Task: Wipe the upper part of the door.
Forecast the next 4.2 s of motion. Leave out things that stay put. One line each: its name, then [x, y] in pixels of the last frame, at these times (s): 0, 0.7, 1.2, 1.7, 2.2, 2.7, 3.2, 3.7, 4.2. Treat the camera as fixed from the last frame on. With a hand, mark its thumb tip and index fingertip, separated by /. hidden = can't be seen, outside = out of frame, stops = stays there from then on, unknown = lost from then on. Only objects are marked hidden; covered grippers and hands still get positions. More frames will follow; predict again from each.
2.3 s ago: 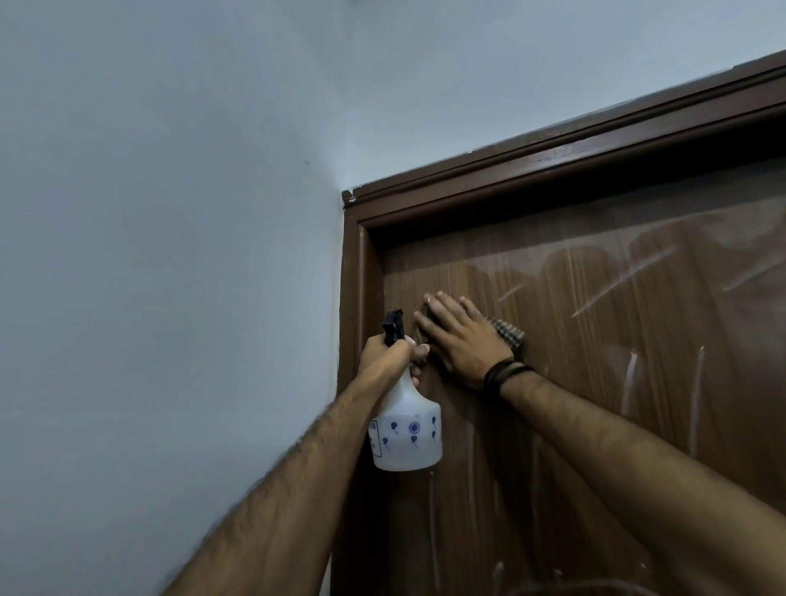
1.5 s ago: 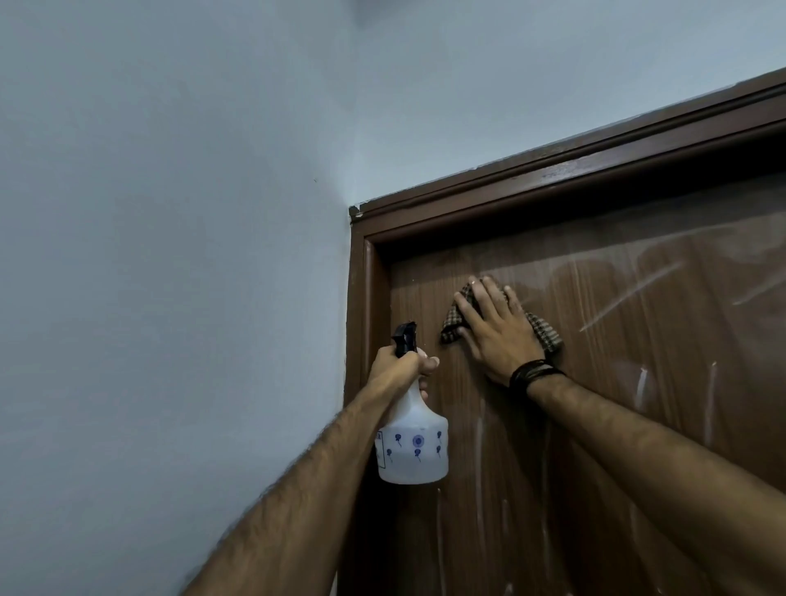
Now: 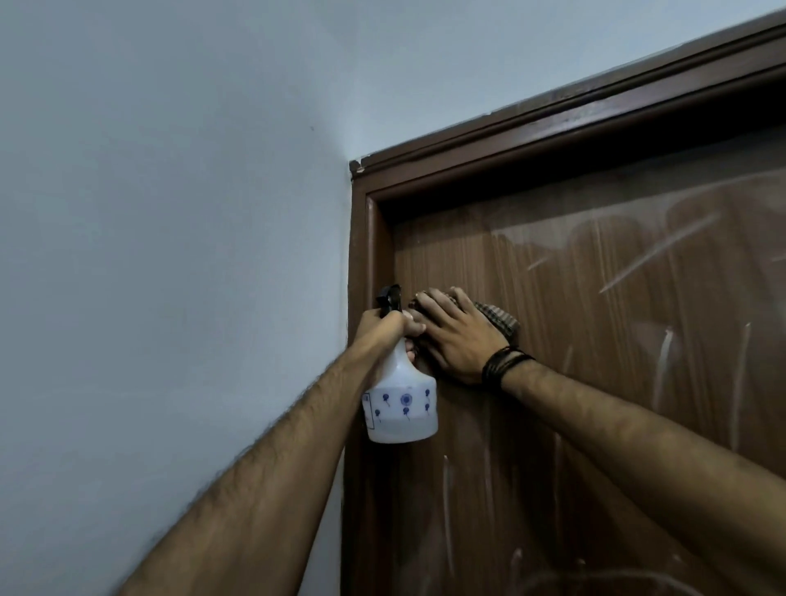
white spray bottle with black trigger: [398, 376] [471, 357] [464, 351] [448, 357] [397, 344] [423, 345] [529, 353] [541, 330] [555, 327]
checkered cloth: [464, 324] [548, 310] [556, 266] [509, 262] [451, 262] [498, 276] [622, 286] [658, 209] [628, 208]
left hand: [419, 334]/[416, 324] [501, 306]/[503, 302] [494, 306]/[493, 300] [473, 315]/[470, 303] [422, 303]/[420, 290] [449, 302]/[449, 296] [564, 296]/[561, 291] [583, 270]/[583, 270] [591, 269]/[590, 270]
right hand: [428, 346]/[423, 319] [508, 310]/[515, 271] [525, 263]/[541, 224] [476, 259]/[477, 224] [414, 265]/[414, 229] [468, 287]/[464, 248] [588, 284]/[619, 244] [623, 203]/[656, 166] [590, 213]/[595, 173]

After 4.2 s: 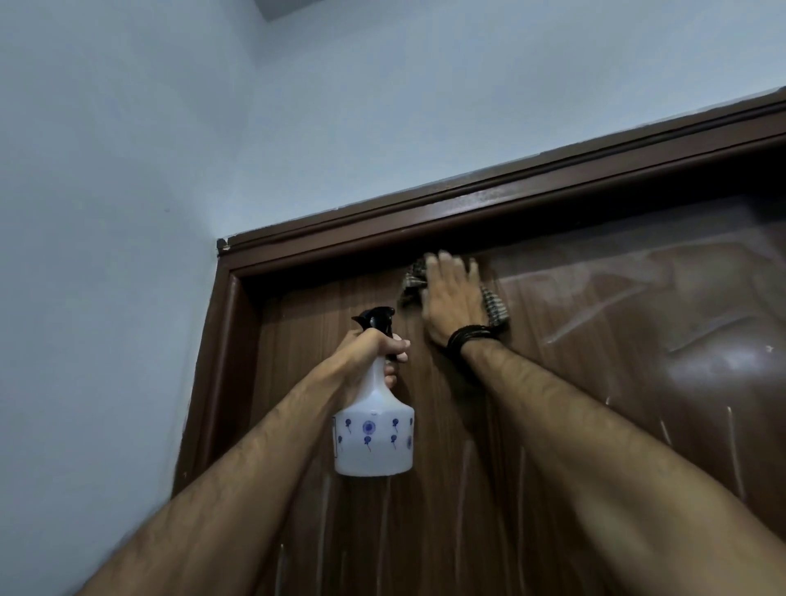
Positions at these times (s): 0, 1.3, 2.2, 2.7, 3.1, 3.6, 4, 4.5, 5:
white spray bottle with black trigger: [373, 404] [422, 377] [538, 391] [498, 395] [451, 372] [438, 368] [376, 375] [396, 392] [564, 405]
checkered cloth: [453, 292] [517, 316] [633, 297] [573, 322] [542, 280] [523, 283] [440, 299] [495, 287] [706, 286]
left hand: [405, 350]/[405, 351] [458, 325]/[457, 323] [568, 340]/[565, 333] [522, 346]/[524, 338] [480, 325]/[480, 318] [465, 326]/[463, 316] [403, 333]/[402, 326] [423, 350]/[419, 339] [594, 356]/[591, 342]
right hand: [424, 296]/[427, 262] [488, 320]/[490, 278] [607, 292]/[619, 252] [541, 329]/[539, 285] [511, 273]/[527, 246] [501, 280]/[510, 244] [415, 294]/[421, 261] [479, 286]/[481, 249] [706, 302]/[732, 239]

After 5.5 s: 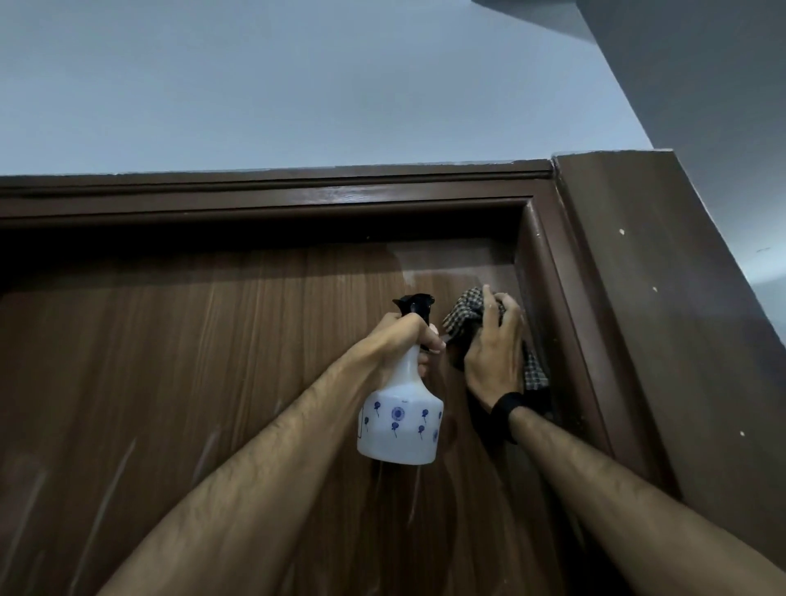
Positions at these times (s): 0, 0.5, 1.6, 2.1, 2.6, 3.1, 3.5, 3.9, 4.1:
white spray bottle with black trigger: [403, 392] [372, 387] [360, 367] [448, 364] [432, 351] [374, 334] [375, 357] [404, 470] [419, 518]
checkered cloth: [489, 334] [464, 305] [454, 304] [513, 355] [499, 323] [433, 287] [482, 273] [500, 366] [498, 336]
left hand: [435, 354]/[433, 342] [405, 352]/[404, 340] [392, 333]/[391, 320] [487, 331]/[482, 323] [469, 318]/[465, 314] [411, 300]/[414, 293] [411, 322]/[411, 314] [447, 413]/[450, 393] [459, 455]/[451, 442]
right hand: [487, 327]/[491, 292] [444, 297]/[459, 264] [442, 301]/[445, 271] [488, 355]/[507, 321] [478, 321]/[498, 293] [403, 275]/[412, 251] [475, 277]/[477, 247] [494, 365]/[502, 333] [490, 330]/[506, 303]

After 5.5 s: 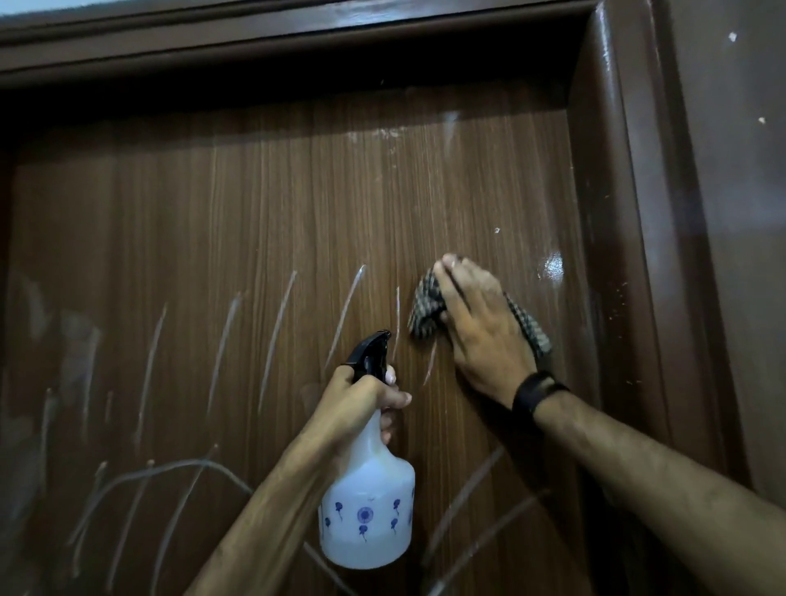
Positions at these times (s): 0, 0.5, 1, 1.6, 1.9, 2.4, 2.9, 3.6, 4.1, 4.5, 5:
white spray bottle with black trigger: [367, 467] [353, 481] [320, 490] [270, 488] [259, 482] [233, 479] [214, 492] [205, 485] [208, 511] [185, 486] [140, 501]
checkered cloth: [470, 315] [430, 272] [435, 282] [392, 286] [360, 329] [339, 258] [325, 293] [325, 277] [314, 366] [297, 282] [262, 280]
left hand: [402, 405]/[400, 382] [386, 413]/[385, 389] [359, 420]/[358, 396] [313, 423]/[313, 402] [301, 416]/[301, 398] [273, 415]/[271, 393] [255, 430]/[252, 406] [249, 420]/[250, 397] [252, 444]/[252, 419] [224, 422]/[216, 401] [183, 433]/[181, 410]
right hand: [453, 312]/[447, 264] [412, 276]/[404, 228] [417, 282]/[413, 236] [376, 283]/[374, 239] [344, 338]/[326, 289] [324, 254]/[319, 213] [312, 303]/[294, 256] [310, 285]/[298, 237] [303, 382]/[271, 338] [283, 292]/[268, 246] [249, 292]/[230, 246]

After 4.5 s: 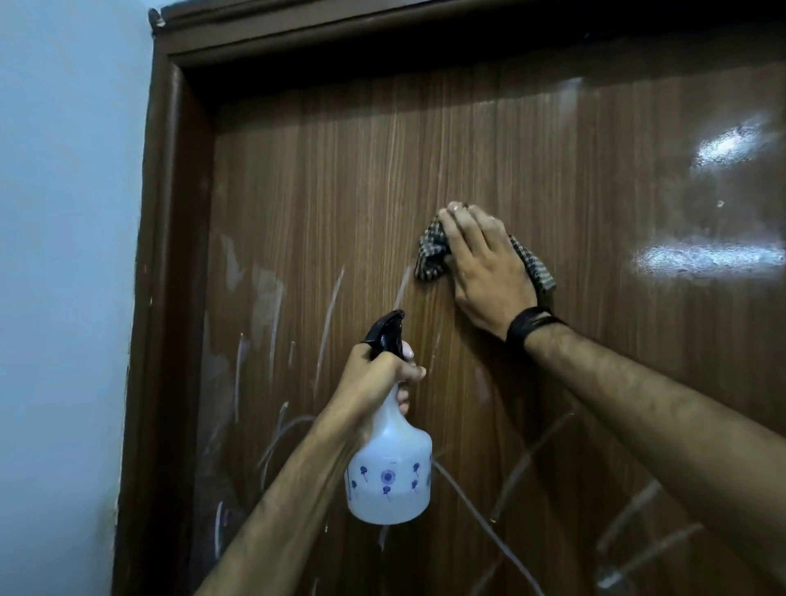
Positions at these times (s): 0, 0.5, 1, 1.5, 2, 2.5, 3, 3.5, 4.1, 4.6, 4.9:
white spray bottle with black trigger: [388, 434] [351, 441] [322, 453] [304, 452] [286, 445] [279, 461] [226, 449] [202, 429] [187, 424] [186, 403] [185, 401]
checkered cloth: [475, 252] [437, 248] [411, 353] [393, 331] [366, 253] [355, 296] [322, 358] [288, 294] [291, 288] [303, 263] [277, 291]
left hand: [416, 380]/[412, 360] [382, 385]/[381, 364] [356, 397]/[358, 380] [333, 398]/[330, 380] [316, 392]/[315, 370] [308, 405]/[309, 384] [261, 398]/[256, 381] [239, 380]/[233, 362] [219, 376]/[218, 356] [220, 355]/[215, 337] [218, 352]/[207, 337]
right hand: [458, 260]/[451, 213] [421, 259]/[410, 212] [401, 372]/[368, 328] [379, 346]/[352, 302] [345, 253]/[338, 216] [344, 310]/[319, 264] [307, 376]/[284, 336] [273, 304]/[254, 269] [279, 297]/[260, 259] [291, 272]/[275, 233] [266, 300]/[242, 263]

